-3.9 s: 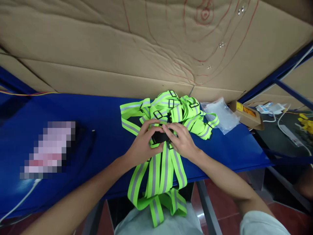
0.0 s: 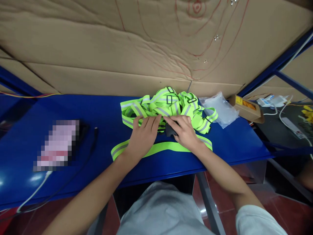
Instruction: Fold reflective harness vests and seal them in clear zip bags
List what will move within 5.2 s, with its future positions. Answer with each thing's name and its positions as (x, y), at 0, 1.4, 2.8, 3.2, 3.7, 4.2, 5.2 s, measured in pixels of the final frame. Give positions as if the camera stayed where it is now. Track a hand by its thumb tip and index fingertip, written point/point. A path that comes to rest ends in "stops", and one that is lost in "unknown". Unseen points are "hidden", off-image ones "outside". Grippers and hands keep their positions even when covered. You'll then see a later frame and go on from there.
neon green reflective harness vest: (161, 134) (159, 128) (154, 131) (152, 132) (154, 125) (153, 125) (150, 120)
left hand: (154, 126)/(161, 115) (163, 130)/(162, 123) (163, 127)/(155, 110) (158, 122)/(150, 110) (168, 109)/(160, 94) unknown
right hand: (174, 128)/(164, 118) (207, 134)/(165, 89) (159, 125)/(156, 122) (157, 124)/(158, 98) (151, 84)/(150, 85) (150, 113)/(140, 95) (146, 86)/(145, 76)

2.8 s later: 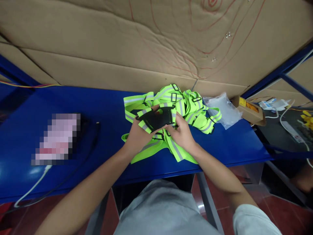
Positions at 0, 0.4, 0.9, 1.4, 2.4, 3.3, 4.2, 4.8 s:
neon green reflective harness vest: (159, 129) (158, 129) (163, 123) (162, 123) (159, 117) (153, 125) (159, 114) (176, 118)
left hand: (169, 125)/(161, 108) (165, 120)/(156, 107) (180, 107)/(170, 91) unknown
right hand: (164, 123)/(161, 120) (165, 122)/(166, 95) (165, 80)/(161, 81) (162, 110)/(150, 91) (159, 81)/(157, 71) (170, 108)/(142, 100) (162, 100)/(160, 85) (197, 91)/(193, 74)

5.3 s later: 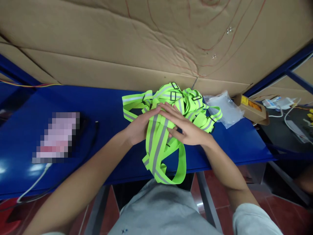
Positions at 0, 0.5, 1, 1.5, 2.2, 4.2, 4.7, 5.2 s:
neon green reflective harness vest: (162, 140) (166, 139) (169, 135) (167, 136) (172, 127) (171, 114) (174, 130) (176, 124)
left hand: (163, 108)/(173, 110) (168, 130)/(175, 122) (177, 138)/(182, 134) (160, 124)/(177, 122) (176, 133)/(180, 127) (182, 128)/(185, 122) (182, 147)/(186, 140) (183, 126)/(181, 121)
right hand: (170, 127)/(158, 110) (169, 125)/(165, 122) (179, 130)/(172, 114) (179, 128)/(161, 118) (171, 118)/(170, 107) (167, 116)/(164, 93) (180, 127)/(171, 112) (174, 122)/(165, 101)

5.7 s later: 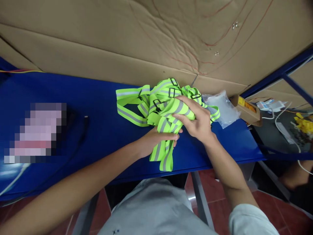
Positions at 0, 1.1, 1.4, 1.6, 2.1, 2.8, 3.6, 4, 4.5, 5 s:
neon green reflective harness vest: (171, 124) (170, 130) (174, 131) (174, 130) (163, 121) (168, 122) (161, 114) (164, 108) (157, 112) (157, 114)
clear zip bag: hidden hidden hidden hidden hidden hidden hidden (189, 98) (184, 107) (188, 109)
left hand: (182, 136)/(181, 134) (176, 140)/(180, 132) (176, 151)/(174, 146) (176, 148)/(176, 144) (166, 122)/(171, 112) (175, 129)/(172, 118) (168, 120)/(160, 109) (163, 107)/(163, 100) (166, 117)/(161, 109) (164, 115)/(163, 107)
right hand: (174, 118)/(171, 100) (173, 130)/(173, 116) (179, 126)/(174, 119) (177, 128)/(176, 115) (172, 126)/(164, 118) (173, 125)/(171, 107) unknown

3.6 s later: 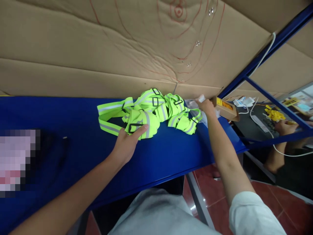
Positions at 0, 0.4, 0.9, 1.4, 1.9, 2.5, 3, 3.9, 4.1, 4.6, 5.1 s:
neon green reflective harness vest: (144, 123) (145, 118) (140, 122) (140, 124) (133, 119) (132, 120) (135, 121) (162, 127) (162, 131) (159, 138) (159, 140)
clear zip bag: hidden (170, 105) (165, 114) (169, 116) (160, 110) (154, 114) (154, 117) (147, 140) (146, 158) (139, 161) (138, 165)
left hand: (151, 128)/(143, 119) (144, 117)/(144, 111) (149, 126)/(144, 119) (146, 125)/(145, 116) (140, 119)/(136, 114) (139, 119)/(135, 116) (146, 124)/(130, 116) (161, 144)/(161, 129) (156, 137)/(162, 138) (154, 136)/(159, 141) (163, 149)/(159, 140)

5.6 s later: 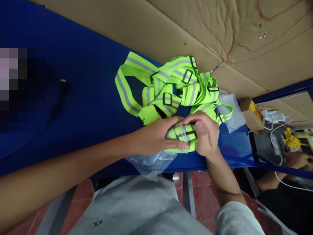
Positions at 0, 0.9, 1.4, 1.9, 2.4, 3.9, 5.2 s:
neon green reflective harness vest: (182, 136) (163, 126) (162, 136) (163, 132) (164, 127) (170, 130) (172, 138)
clear zip bag: (159, 151) (152, 137) (161, 134) (165, 130) (165, 123) (171, 124) (173, 132)
left hand: (191, 146)/(189, 129) (186, 120)/(182, 109) (194, 121)/(194, 108) (185, 112)/(182, 110) (174, 98)/(176, 104) (166, 95)/(173, 100) (173, 110)/(179, 111)
right hand: (194, 122)/(185, 124) (182, 135)/(178, 121) (186, 133)/(181, 124) (190, 131)/(182, 117) (191, 116)/(189, 107) (197, 112)/(197, 117) (189, 118)/(190, 120)

